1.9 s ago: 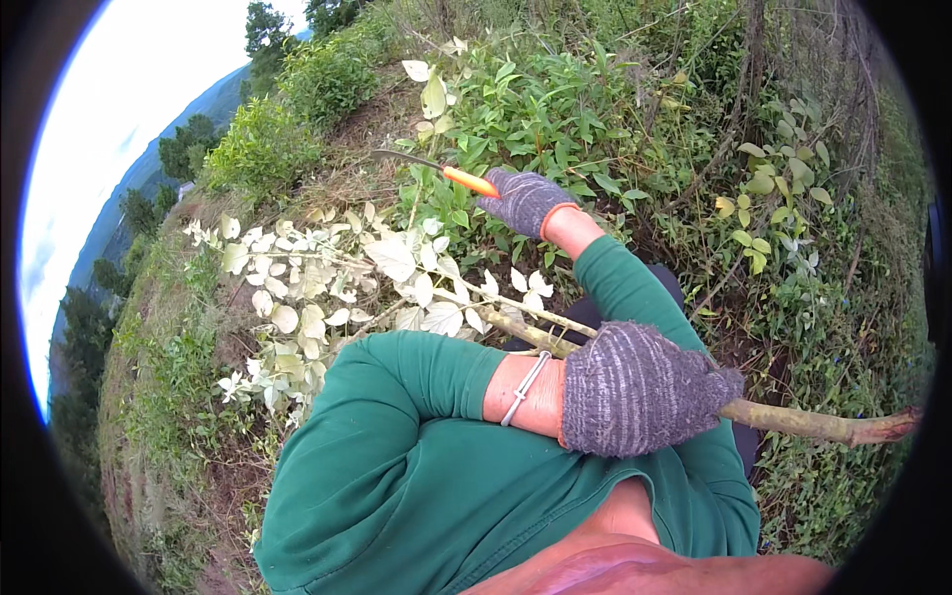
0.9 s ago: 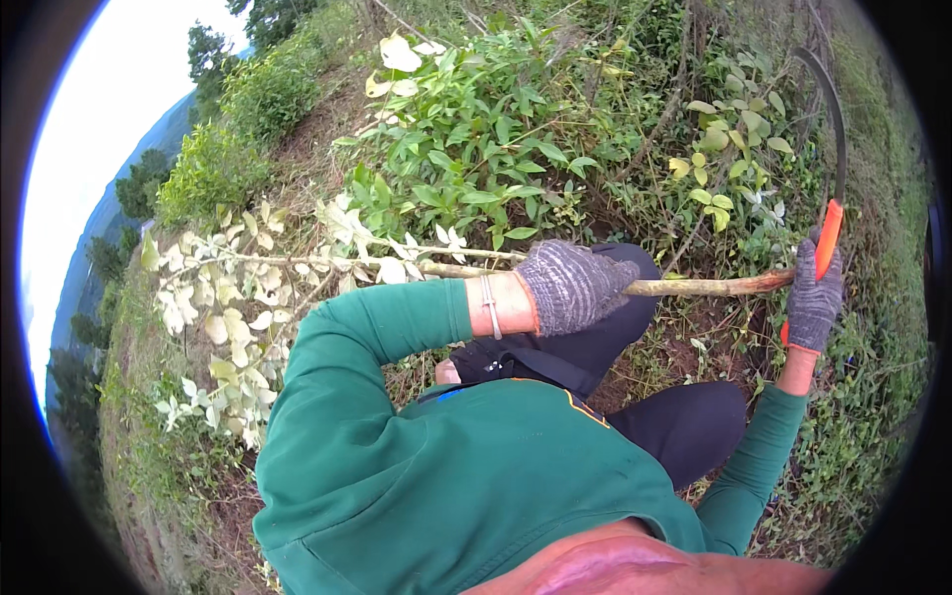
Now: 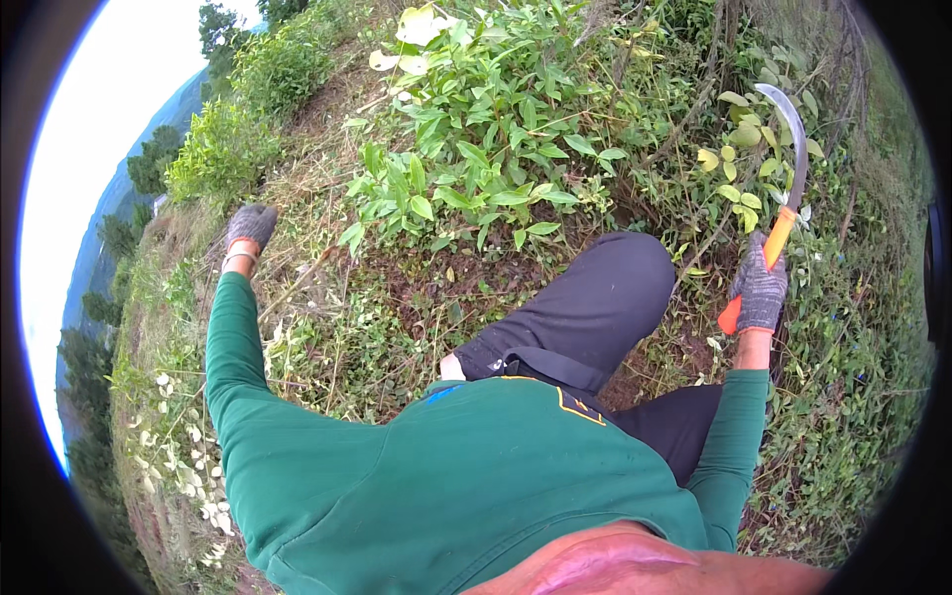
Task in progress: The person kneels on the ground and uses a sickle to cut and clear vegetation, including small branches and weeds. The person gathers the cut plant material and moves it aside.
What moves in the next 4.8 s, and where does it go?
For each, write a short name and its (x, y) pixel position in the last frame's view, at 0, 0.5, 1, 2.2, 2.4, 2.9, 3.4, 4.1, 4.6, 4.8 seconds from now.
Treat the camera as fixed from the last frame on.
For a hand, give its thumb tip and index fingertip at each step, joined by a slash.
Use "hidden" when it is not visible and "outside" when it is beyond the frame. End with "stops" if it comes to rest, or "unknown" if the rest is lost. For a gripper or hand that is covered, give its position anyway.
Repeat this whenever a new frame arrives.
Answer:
orange-handled sickle: (787, 213) (772, 259) (768, 265) (713, 256) (681, 146) (638, 142) (743, 295) (878, 445) (748, 280) (749, 290)
thin branch with broad pale leaves: (412, 45) (412, 45) (395, 53) outside outside (555, 48) (586, 125) (653, 39) (186, 156) (180, 257)
left hand: (277, 203)/(269, 213) (372, 108)/(354, 114) (365, 107)/(341, 97) outside outside outside/(506, 9) (474, 16)/(473, 26) outside (165, 255)/(164, 262) (193, 314)/(189, 321)
right hand: (752, 237)/(752, 243) (740, 283)/(741, 292) (736, 288)/(737, 291) (701, 292)/(712, 290) (677, 193)/(685, 189) (632, 176)/(638, 186) (734, 358)/(739, 353) (844, 463)/(839, 471) (724, 318)/(728, 323) (724, 322)/(727, 330)

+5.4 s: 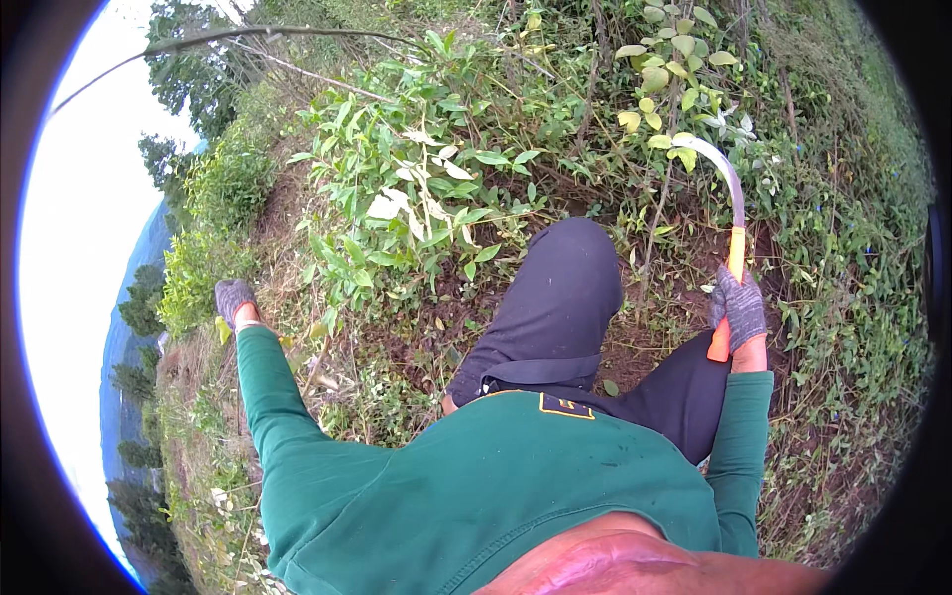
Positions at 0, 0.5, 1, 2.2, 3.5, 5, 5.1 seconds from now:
orange-handled sickle: (738, 231) (729, 232) (723, 232) (684, 198) (536, 110) (878, 345) (847, 302)
thin branch with broad pale leaves: (268, 342) (310, 423) (418, 340) stops
long vine with white leaves: (421, 186) (421, 186) (421, 186) (421, 186) (429, 147) (643, 179) (636, 188)
left hand: (232, 287)/(230, 292) (256, 394)/(248, 387) (276, 202)/(258, 195) (346, 236)/(336, 240) (448, 189)/(437, 170) (578, 148)/(596, 141) (585, 157)/(601, 154)
right hand: (721, 268)/(726, 274) (713, 271)/(719, 276) (708, 270)/(713, 275) (675, 240)/(681, 245) (550, 158)/(563, 154) (853, 376)/(863, 374) (830, 339)/(842, 333)

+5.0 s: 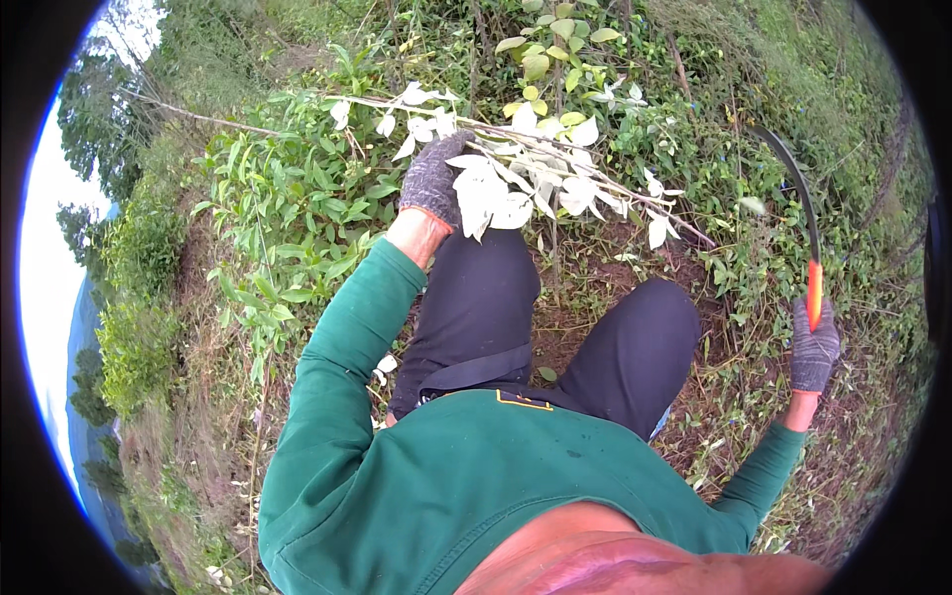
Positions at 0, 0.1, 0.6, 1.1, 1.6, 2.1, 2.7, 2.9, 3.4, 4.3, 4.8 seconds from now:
orange-handled sickle: (815, 265) (768, 233) (445, 123) (779, 118) (818, 556) hidden (742, 431) (742, 565) (775, 292) (592, 167) (603, 159)
long vine with white leaves: (528, 164) (523, 174) (507, 175) (560, 60) (765, 315) (775, 432) (727, 428) (751, 495) (760, 463) stops
woody branch with yellow-green leaves: (546, 104) (546, 104) (546, 104) (546, 104) (546, 104) (546, 104) (546, 104) (546, 104) (559, 138) (537, 149) (555, 163)
left hand: (456, 149)/(474, 138) (466, 155)/(481, 149) (488, 171)/(496, 164) (520, 169)/(527, 166) (653, 152)/(663, 163) (729, 321)/(738, 294) (632, 231)/(628, 224) (647, 220)/(642, 213) (587, 120)/(579, 135) (520, 150)/(511, 146) (534, 198)/(561, 193)
right hand: (796, 300)/(807, 296) (759, 273)/(771, 263) (504, 103)/(504, 98) (809, 161)/(814, 147) (816, 553)/(811, 562) (815, 548)/(801, 555) (732, 447)/(734, 455) (736, 543)/(733, 549) (764, 331)/(773, 331) (603, 196)/(594, 211) (610, 193)/(602, 204)

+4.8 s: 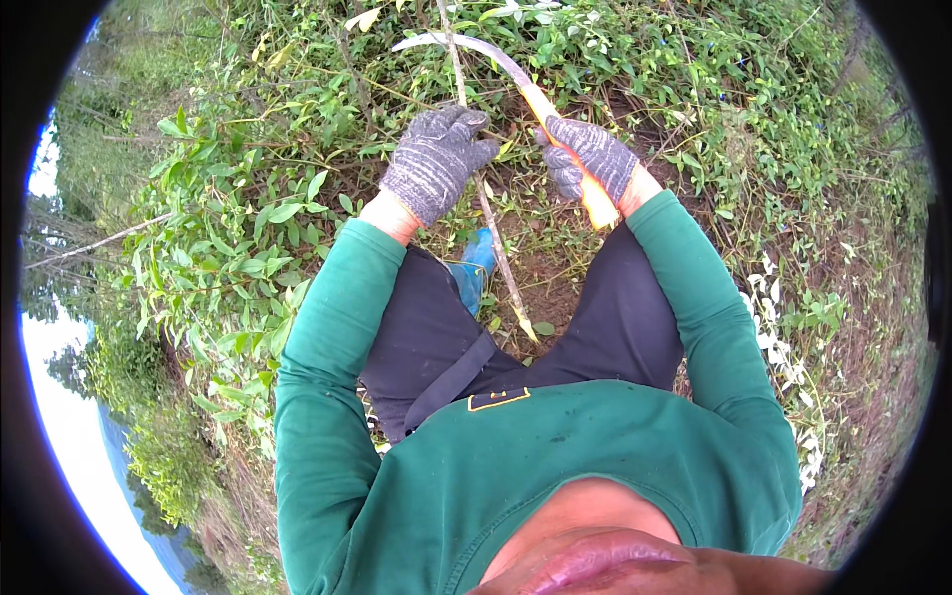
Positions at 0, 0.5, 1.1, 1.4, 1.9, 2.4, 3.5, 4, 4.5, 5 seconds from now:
orange-handled sickle: (530, 89) (547, 77) (542, 28) (580, 60) (643, 136) (717, 272) (747, 188) (708, 174) (754, 168) (753, 197)
woody branch with yellow-green leaves: (469, 134) (476, 101) (486, 76) (479, 61) (499, 60) (581, 114) (608, 122) (632, 122) (607, 97) (620, 40)
left hand: (462, 163)/(492, 146) (474, 160)/(503, 135) (483, 121)/(501, 91) (469, 76)/(477, 54) (423, 43)/(429, 38) (544, 101)/(547, 81) (543, 66)/(546, 66) (586, 67)/(581, 63) (570, 57)/(573, 50) (651, 158)/(662, 97)
right hand: (551, 128)/(545, 144) (545, 119)/(549, 128) (557, 71)/(573, 63) (593, 104)/(608, 100) (654, 181)/(666, 175) (712, 308)/(727, 295) (727, 229)/(734, 226) (709, 225)/(719, 218) (739, 218)/(747, 212) (754, 248)/(764, 248)

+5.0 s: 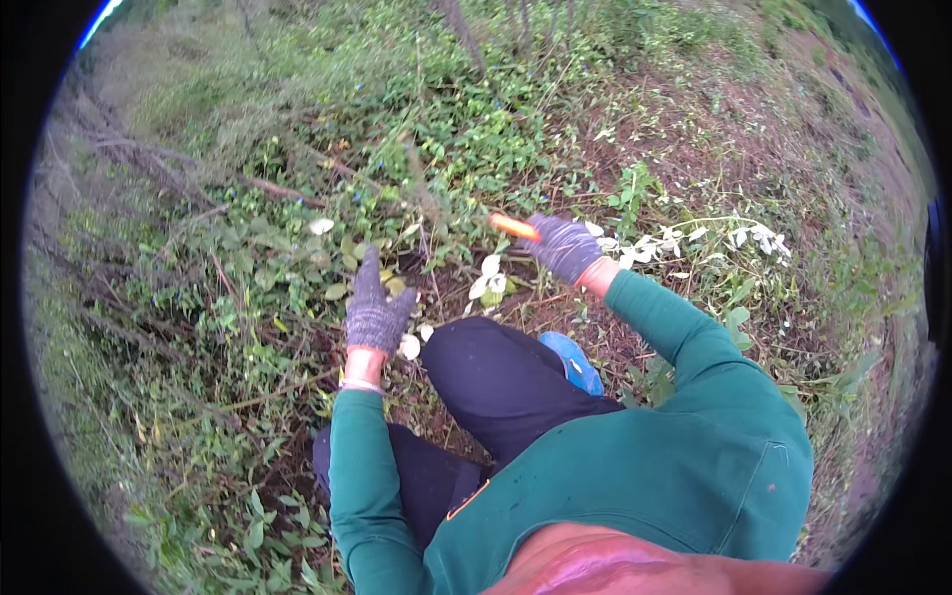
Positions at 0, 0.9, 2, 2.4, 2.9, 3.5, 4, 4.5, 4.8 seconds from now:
orange-handled sickle: (494, 220) (741, 249) (379, 294) (365, 289) (377, 252) (290, 252) (438, 269) (566, 279) (569, 239)
long vine with green and white leaves: hidden (360, 286) (297, 319) (287, 302) (250, 268) (248, 292) (344, 273) (438, 252) (445, 228)
left hand: (409, 287)/(375, 245) (326, 300)/(323, 292) (313, 362)/(305, 369) (334, 383)/(315, 345) (257, 372)/(244, 367) (197, 415)/(194, 416) (220, 370)/(220, 372) (313, 293)/(312, 291) (338, 297)/(318, 286)
right hand: (531, 244)/(539, 233) (714, 268)/(723, 266) (420, 305)/(425, 317) (404, 307)/(412, 315) (402, 284)/(409, 286) (321, 266)/(326, 252) (466, 286)/(470, 272) (586, 297)/(591, 282) (592, 254)/(597, 243)

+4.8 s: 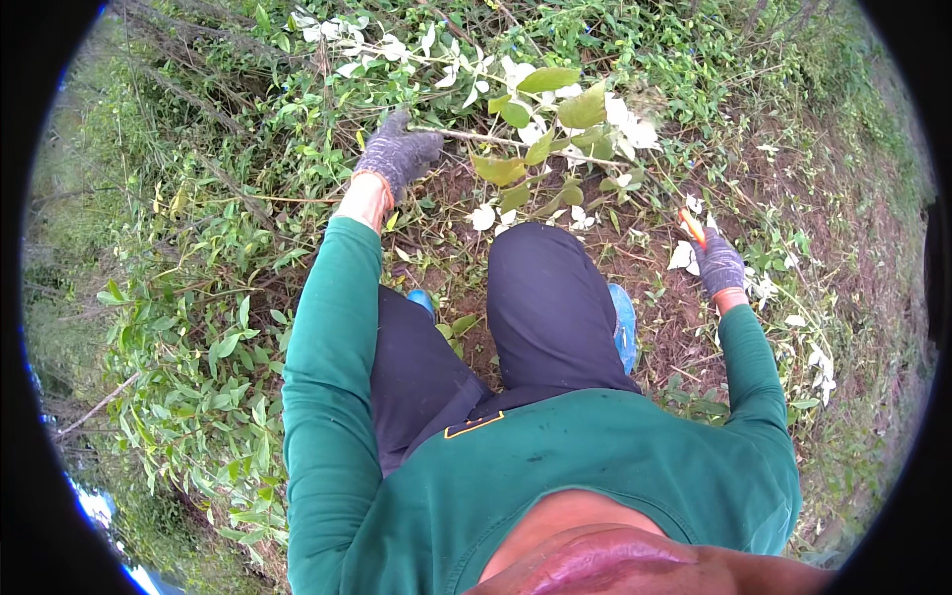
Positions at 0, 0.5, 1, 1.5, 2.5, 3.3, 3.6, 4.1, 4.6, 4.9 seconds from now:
orange-handled sickle: (684, 214) (834, 346) (849, 417) (913, 362) (810, 274) (726, 112) (452, 92) (377, 110) (481, 221) (402, 115)
long vine with green and white leaves: (573, 126) (684, 161) (721, 279) (719, 270) (750, 270) (674, 311) stops
left hand: (433, 139)/(415, 118) (409, 164)/(405, 162) (454, 159)/(446, 161) (460, 170)/(447, 177) (446, 193)/(429, 192) (484, 202)/(473, 194) (471, 201)/(469, 197) (431, 174)/(427, 176) (419, 152)/(420, 151) (411, 144)/(409, 143)
right hand: (696, 243)/(706, 236) (825, 369)/(827, 369) (835, 404)/(839, 409) (891, 351)/(882, 365) (798, 297)/(801, 302) (726, 155)/(734, 150) (491, 111)/(501, 97) (391, 133)/(404, 130) (482, 248)/(493, 242) (430, 165)/(444, 153)

